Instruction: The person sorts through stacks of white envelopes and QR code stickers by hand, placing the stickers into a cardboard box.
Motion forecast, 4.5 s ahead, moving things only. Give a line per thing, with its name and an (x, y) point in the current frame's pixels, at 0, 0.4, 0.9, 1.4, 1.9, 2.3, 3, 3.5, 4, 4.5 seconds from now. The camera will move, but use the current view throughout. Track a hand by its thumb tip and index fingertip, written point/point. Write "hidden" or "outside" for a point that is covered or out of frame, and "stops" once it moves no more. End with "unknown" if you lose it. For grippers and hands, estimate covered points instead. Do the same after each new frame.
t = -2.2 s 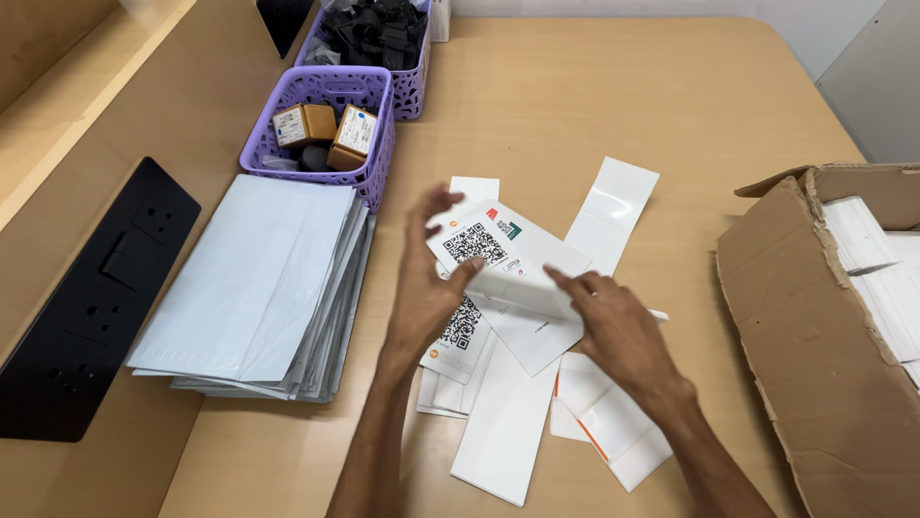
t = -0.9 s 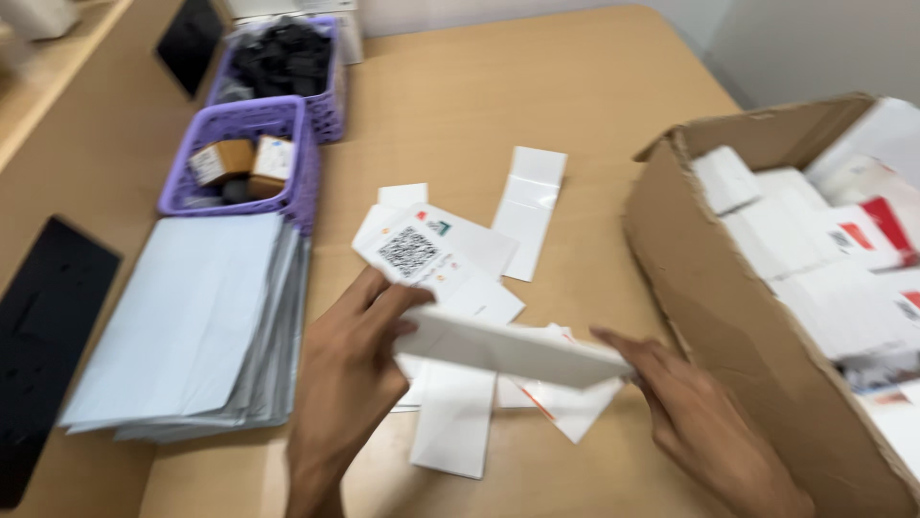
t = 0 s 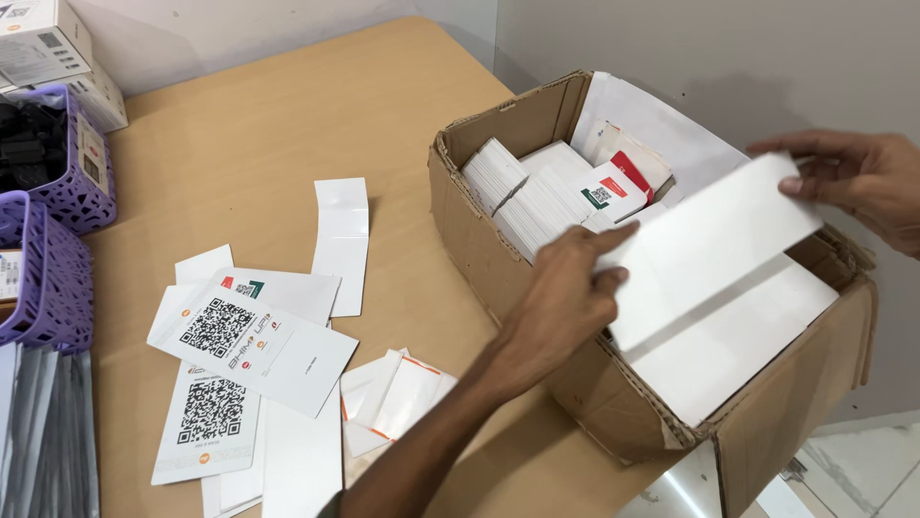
stack of white cards: (707, 248) (727, 337) (661, 343) (661, 343) hidden hidden hidden hidden hidden hidden
BHIM UPI QR code sticker: (252, 342) (252, 342) (252, 342) (252, 342) (240, 345) (273, 301) (310, 254) (302, 252) (226, 323) (235, 276)
BHIM UPI QR code sticker: (213, 400) (213, 400) (213, 400) (213, 400) (170, 425) (184, 405) (202, 408) (31, 366) (143, 370) (181, 319)
orange-edged white sleeve: (407, 399) (407, 399) (407, 399) (390, 417) (358, 426) stops
left hand: (617, 273)/(632, 221) (650, 344)/(620, 355) (665, 375)/(638, 344) (246, 396)/(224, 377) (276, 422)/(219, 372) (248, 400)/(209, 368) (193, 406)/(140, 393) (11, 434)/outside (128, 386)/(119, 357) (186, 374)/(171, 349)
right hand: (781, 185)/(756, 157) (748, 238)/(748, 239) (733, 232)/(723, 227) (382, 462)/(373, 416) (268, 392)/(294, 317) (302, 305)/(315, 297) (331, 282)/(340, 264) (326, 276)/(338, 259) (265, 338)/(267, 314) (277, 310)/(280, 288)

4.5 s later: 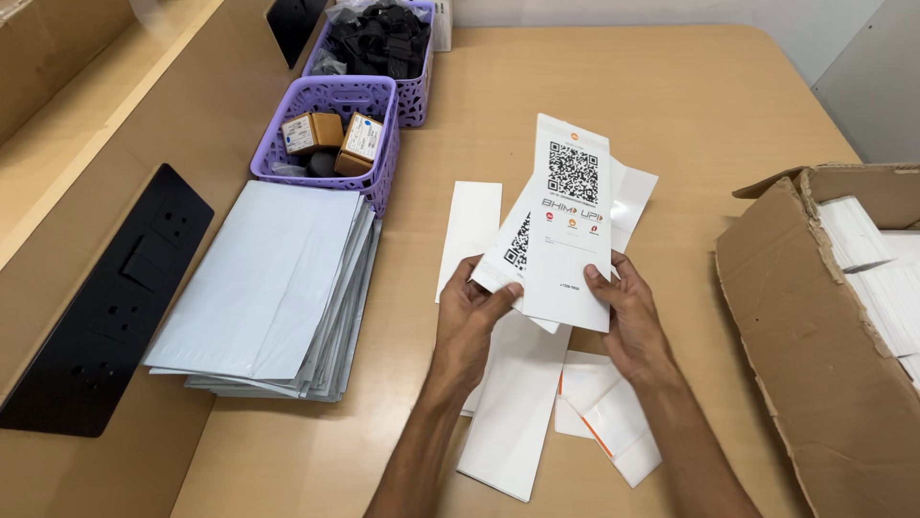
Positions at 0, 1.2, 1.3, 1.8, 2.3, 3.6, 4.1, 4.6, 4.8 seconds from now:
BHIM UPI QR code sticker: (569, 223) (537, 300) (535, 302) (521, 271) (449, 289) (405, 293) stops
red and green QR sticker: (529, 250) (529, 250) (529, 250) (529, 250) (529, 250) (612, 312) (680, 311) (699, 314) (694, 307)
stack of white cards: (515, 403) (515, 403) (515, 403) (515, 403) (515, 403) (565, 433) (554, 444) (550, 426) (552, 425)
white backing slip: hidden hidden hidden hidden hidden (539, 276) (594, 263) (627, 245) (627, 245)
left hand: (517, 288)/(502, 258) (472, 279)/(473, 250) (466, 288)/(475, 259) (487, 272)/(473, 249) (422, 275)/(391, 245) (572, 378)/(511, 313) (596, 441)/(555, 341) (587, 405)/(539, 327) (589, 401)/(541, 324)
right hand: (589, 272)/(589, 252) (619, 322)/(593, 296) (621, 328)/(591, 301) (566, 300)/(564, 272) (469, 330)/(475, 291) (608, 350)/(647, 289) (667, 307)/(685, 295) (666, 309)/(694, 274) (587, 359)/(606, 297)

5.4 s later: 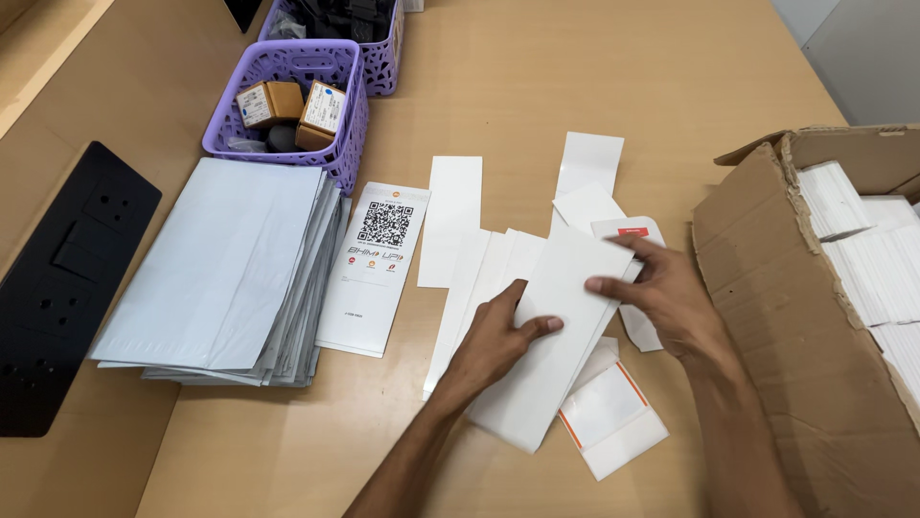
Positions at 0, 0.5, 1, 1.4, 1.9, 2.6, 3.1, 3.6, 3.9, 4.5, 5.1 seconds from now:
stack of white cards: (553, 338) (562, 270) (539, 271) (537, 257) (531, 260) (534, 259) (567, 238) (658, 232) (648, 233) stops
small bunch of white cards: hidden hidden hidden hidden hidden hidden hidden (524, 305) (499, 283) (509, 316) (517, 324)
left hand: (560, 322)/(540, 300) (545, 299)/(525, 258) (543, 312)/(552, 303) (511, 288)/(527, 282) (528, 294)/(533, 290) (546, 292)/(540, 277) (524, 291)/(524, 250) (554, 357)/(496, 283) (518, 333)/(468, 265) (488, 301)/(441, 244) (541, 339)/(484, 272)
right hand: (588, 283)/(596, 246) (563, 283)/(567, 245) (559, 266)/(567, 238) (574, 260)/(588, 241) (564, 267)/(559, 255) (548, 273)/(543, 257) (553, 274)/(563, 238) (667, 247)/(666, 225) (654, 247)/(658, 223) (647, 249)/(649, 226) (652, 246)/(656, 220)

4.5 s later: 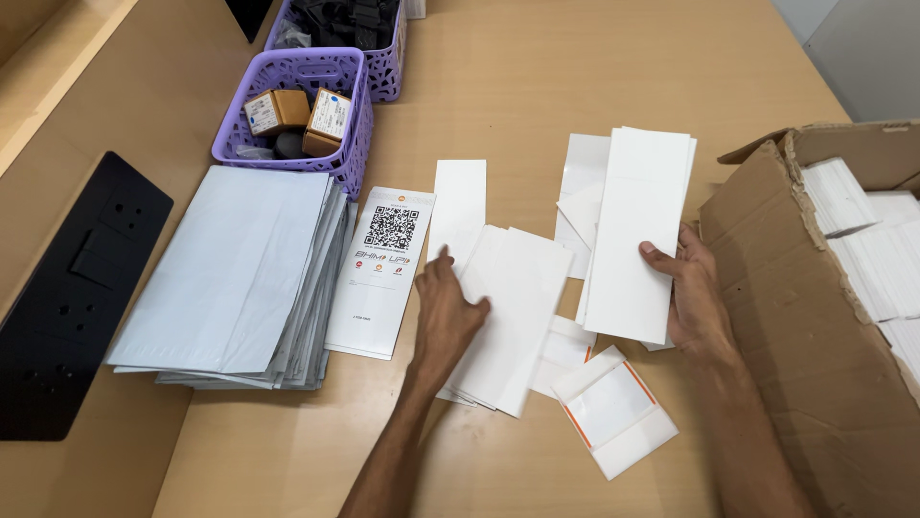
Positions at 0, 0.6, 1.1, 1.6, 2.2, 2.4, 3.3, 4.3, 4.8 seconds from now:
stack of white cards: (638, 235) (643, 235) (613, 261) (617, 252) (580, 251) (601, 240) (567, 254) (561, 262) (592, 241)
small bunch of white cards: (510, 319) (519, 327) (491, 310) (452, 269) (513, 300) (536, 291) (515, 261) (524, 257) hidden
left hand: (489, 305)/(440, 249) (543, 341)/(484, 276) (504, 318)/(466, 284) (452, 280)/(495, 243) (534, 295)/(530, 286) (545, 309)/(557, 310) (519, 286)/(527, 279) (531, 276)/(499, 257) (544, 289)/(536, 232)
right hand: (644, 248)/(645, 226) (649, 245)/(652, 219) (621, 272)/(620, 250) (624, 264)/(620, 238) (587, 276)/(580, 236) (605, 264)/(603, 226) (591, 272)/(581, 246) (584, 279)/(577, 254) (586, 266)/(591, 239)

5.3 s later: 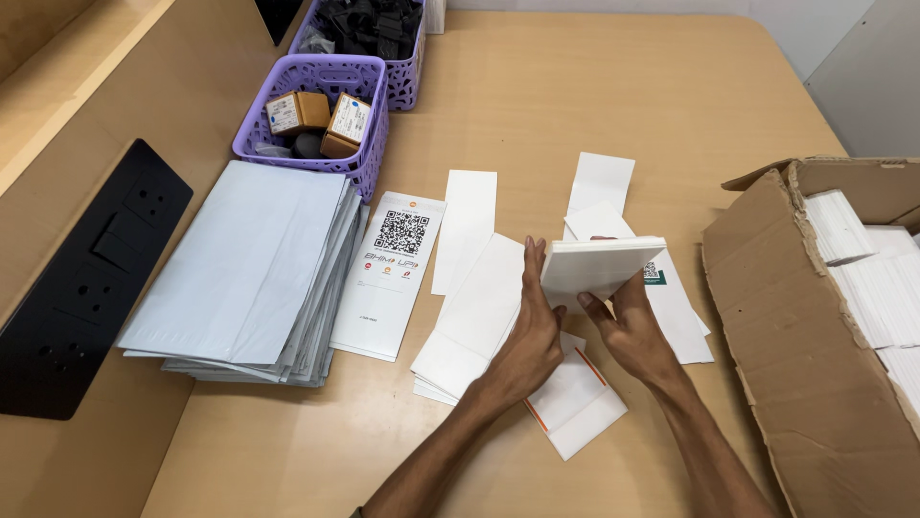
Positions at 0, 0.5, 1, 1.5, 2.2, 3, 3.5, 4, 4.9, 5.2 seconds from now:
stack of white cards: (597, 268) (551, 290) (557, 300) (546, 292) outside outside outside outside hidden hidden
stack of white cards: (471, 314) (471, 314) (471, 314) (471, 314) (471, 314) (471, 314) (471, 314) (471, 314) (496, 310) (482, 309)
left hand: (546, 334)/(529, 242) (482, 290)/(488, 217) (466, 307)/(500, 265) (456, 295)/(486, 259) (702, 424)/(831, 436) outside outside outside (526, 326)/(459, 279) (508, 325)/(452, 273)
right hand: (583, 301)/(597, 247) (596, 318)/(553, 264) (646, 342)/(600, 280) (625, 322)/(589, 276) outside outside outside outside (549, 304)/(552, 279) (537, 296)/(536, 278)

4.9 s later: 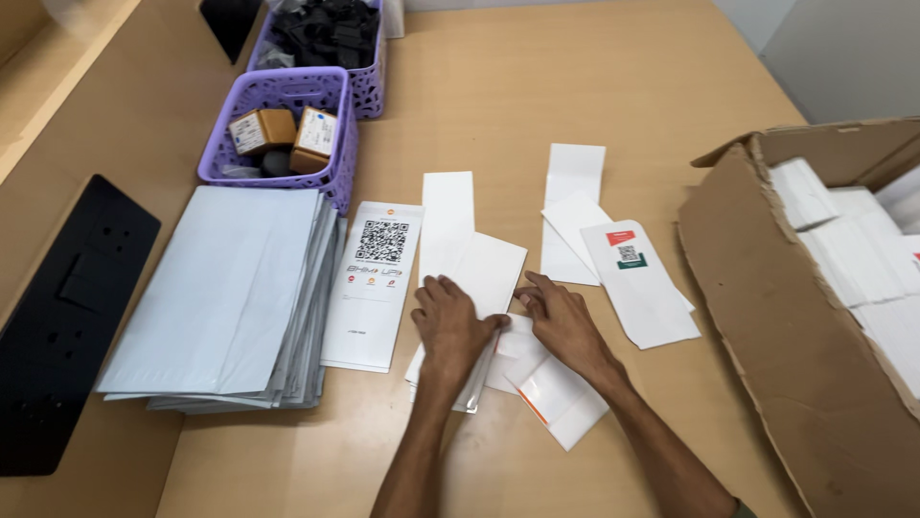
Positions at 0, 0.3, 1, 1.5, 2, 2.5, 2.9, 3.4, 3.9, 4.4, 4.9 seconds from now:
stack of white cards: (471, 309) (460, 315) (544, 231) (541, 241) (469, 217) (600, 243) (570, 271) (570, 250) (528, 256) (524, 259) (515, 255)
single long white card: hidden hidden hidden hidden hidden hidden hidden hidden hidden (546, 258) (607, 223)
left hand: (508, 321)/(438, 281) (491, 322)/(432, 275) (539, 282)/(485, 207) (507, 285)/(492, 219) (487, 264)/(481, 240) (499, 259)/(451, 195) (545, 280)/(550, 265) (546, 282)/(540, 264) (536, 293)/(536, 284) (514, 283)/(521, 281) (512, 282)/(509, 278)
right hand: (528, 298)/(529, 272) (516, 291)/(514, 272) (553, 254)/(542, 243) (545, 261)/(547, 230) (528, 286)/(533, 264) (665, 226)/(677, 204) (574, 255)/(609, 191) (569, 247)/(587, 204) (545, 254)/(559, 232) (553, 257)/(558, 242) (614, 228)/(611, 219)

